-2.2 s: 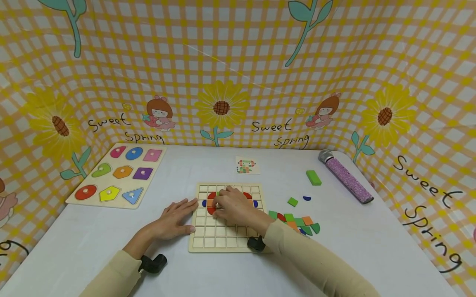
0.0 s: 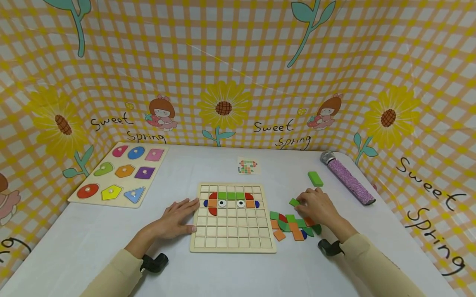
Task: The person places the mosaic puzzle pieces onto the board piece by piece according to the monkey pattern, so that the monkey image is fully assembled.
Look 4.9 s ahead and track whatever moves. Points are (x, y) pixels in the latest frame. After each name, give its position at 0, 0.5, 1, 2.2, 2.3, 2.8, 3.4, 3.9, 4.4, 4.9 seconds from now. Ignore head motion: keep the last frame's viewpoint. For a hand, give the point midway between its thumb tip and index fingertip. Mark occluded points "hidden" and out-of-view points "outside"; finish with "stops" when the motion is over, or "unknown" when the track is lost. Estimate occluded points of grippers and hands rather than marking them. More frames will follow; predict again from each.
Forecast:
light green square tile: (294, 202) (284, 202) (250, 211) (222, 211) stops
right hand: (307, 204) (298, 203) (265, 210) (238, 210) (237, 210) (237, 211) (252, 207) (285, 210) (287, 211) (286, 205)

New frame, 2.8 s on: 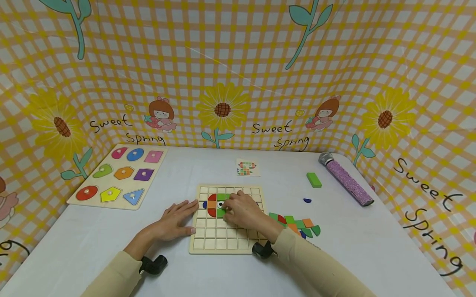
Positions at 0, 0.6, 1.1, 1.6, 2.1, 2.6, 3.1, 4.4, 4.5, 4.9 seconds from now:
teal-green square tile: (273, 216) (273, 216) (273, 216) (272, 216) (272, 210) (273, 210) (259, 211) (240, 212) stops
right hand: (236, 212) (251, 208) (284, 211) (285, 212) (285, 206) (286, 209) (273, 210) (254, 212) stops

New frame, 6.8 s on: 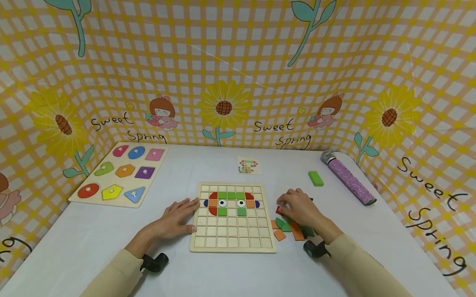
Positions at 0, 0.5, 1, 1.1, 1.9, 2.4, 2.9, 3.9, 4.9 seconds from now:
red quarter-circle tile: (279, 210) (280, 210) (277, 209) (277, 209) (270, 209) (253, 210) stops
right hand: (291, 206) (292, 206) (286, 208) (287, 209) (279, 210) (265, 211) (261, 210) (278, 206) (290, 219)

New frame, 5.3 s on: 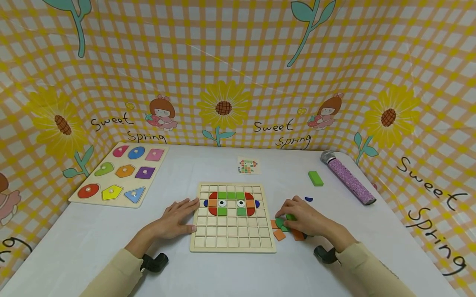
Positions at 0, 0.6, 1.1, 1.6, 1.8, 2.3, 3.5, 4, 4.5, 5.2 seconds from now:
green quarter-circle tile: (280, 222) (257, 222) (226, 223) (214, 220) stops
right hand: (291, 220) (271, 221) (243, 221) (231, 217) (229, 218) (228, 219) (281, 228) (291, 235) stops

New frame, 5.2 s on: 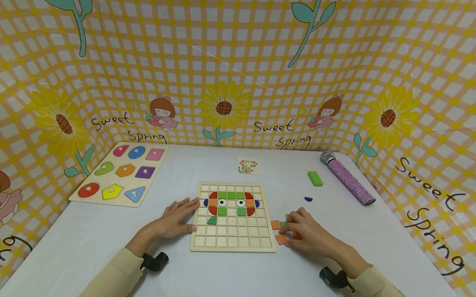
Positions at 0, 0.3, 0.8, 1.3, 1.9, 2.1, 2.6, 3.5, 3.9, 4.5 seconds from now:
orange square tile: (281, 239) (278, 235) (247, 228) (225, 220) stops
right hand: (293, 237) (290, 234) (261, 227) (239, 219) (236, 219) (236, 220) (251, 218) (285, 224) stops

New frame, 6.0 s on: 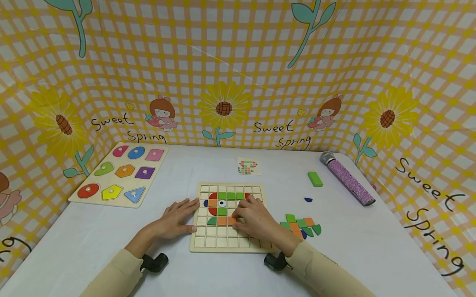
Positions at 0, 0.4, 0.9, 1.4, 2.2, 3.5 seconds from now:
light green square tile: (291, 218) (291, 218) (291, 218) (291, 218) (288, 213) (272, 214)
right hand: (246, 221) (246, 221) (270, 215) (299, 212) (301, 207) (285, 213)

